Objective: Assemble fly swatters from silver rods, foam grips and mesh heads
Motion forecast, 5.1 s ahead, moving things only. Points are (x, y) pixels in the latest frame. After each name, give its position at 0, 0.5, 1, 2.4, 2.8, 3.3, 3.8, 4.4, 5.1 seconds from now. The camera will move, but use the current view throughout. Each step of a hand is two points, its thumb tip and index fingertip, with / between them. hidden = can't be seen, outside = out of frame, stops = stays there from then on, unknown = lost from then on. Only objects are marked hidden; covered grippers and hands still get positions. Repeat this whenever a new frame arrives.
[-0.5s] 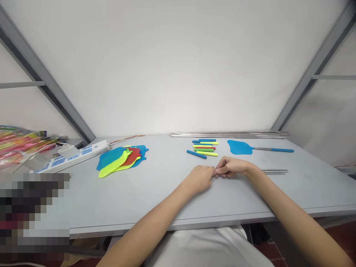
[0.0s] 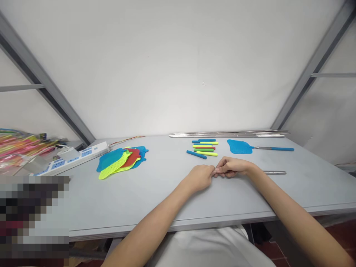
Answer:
right hand: (218, 171)/(216, 178) (220, 170)/(219, 177) (220, 171)/(219, 177) (220, 173)/(219, 178) (219, 172)/(218, 178) (220, 173)/(218, 178) (220, 173)/(219, 178) (219, 173)/(222, 178) (219, 174)/(224, 179)

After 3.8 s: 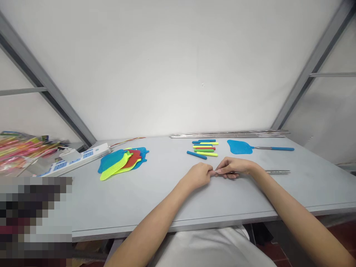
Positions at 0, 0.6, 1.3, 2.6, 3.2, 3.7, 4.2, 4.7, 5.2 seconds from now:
silver metal rod: (244, 172) (244, 173) (245, 173) (245, 173) (228, 163) (226, 158) (215, 159) (199, 169) (193, 173)
left hand: (213, 172)/(210, 178) (214, 171)/(209, 178) (213, 173)/(209, 178) (215, 171)/(213, 173) (203, 152)/(204, 154) (197, 143)/(196, 142) (180, 137)/(192, 142) (177, 145)/(183, 147) (173, 141)/(178, 145)
right hand: (220, 173)/(220, 178) (220, 173)/(222, 178) (219, 174)/(225, 179) (216, 169)/(223, 176) (227, 160)/(223, 168) (230, 158)/(227, 166) (217, 159)/(213, 166) (199, 165)/(196, 173) (193, 167)/(191, 176)

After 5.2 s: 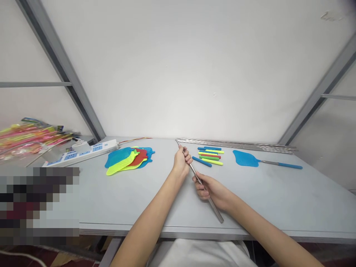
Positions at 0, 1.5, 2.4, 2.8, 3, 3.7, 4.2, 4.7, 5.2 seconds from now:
silver metal rod: (198, 179) (204, 182) (203, 179) (202, 180) (202, 180) (206, 184) stops
left hand: (181, 145)/(186, 149) (183, 152)/(190, 159) (184, 149)/(193, 148) (188, 142)/(197, 142) (189, 144)/(194, 140) (187, 155)/(190, 152) (188, 157)/(191, 153) stops
right hand: (198, 173)/(196, 182) (200, 175)/(204, 183) (200, 172)/(203, 180) (200, 173)/(203, 183) stops

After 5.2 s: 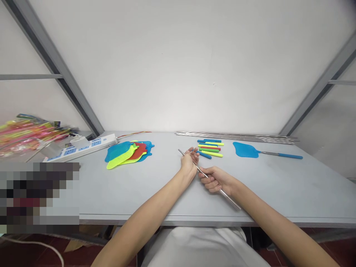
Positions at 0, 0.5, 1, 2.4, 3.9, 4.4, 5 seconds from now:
left hand: (189, 151)/(192, 148) (190, 151)/(193, 149) (192, 145)/(195, 148) (183, 141)/(180, 148) (185, 148)/(183, 155) stops

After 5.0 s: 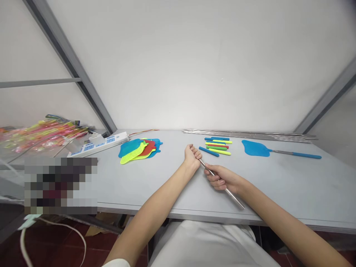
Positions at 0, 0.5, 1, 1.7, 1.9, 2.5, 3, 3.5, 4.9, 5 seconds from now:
silver metal rod: (215, 175) (214, 175) (214, 175) (214, 176) (214, 176) (209, 171) (205, 169) (207, 170) (209, 171) (209, 171)
left hand: (194, 144)/(191, 151) (194, 144)/(191, 150) (194, 145)/(191, 150) (195, 144)/(191, 150) (195, 144)/(191, 150) (188, 140)/(185, 146) (184, 139)/(182, 145) (185, 140)/(185, 147) (188, 143)/(188, 150) unknown

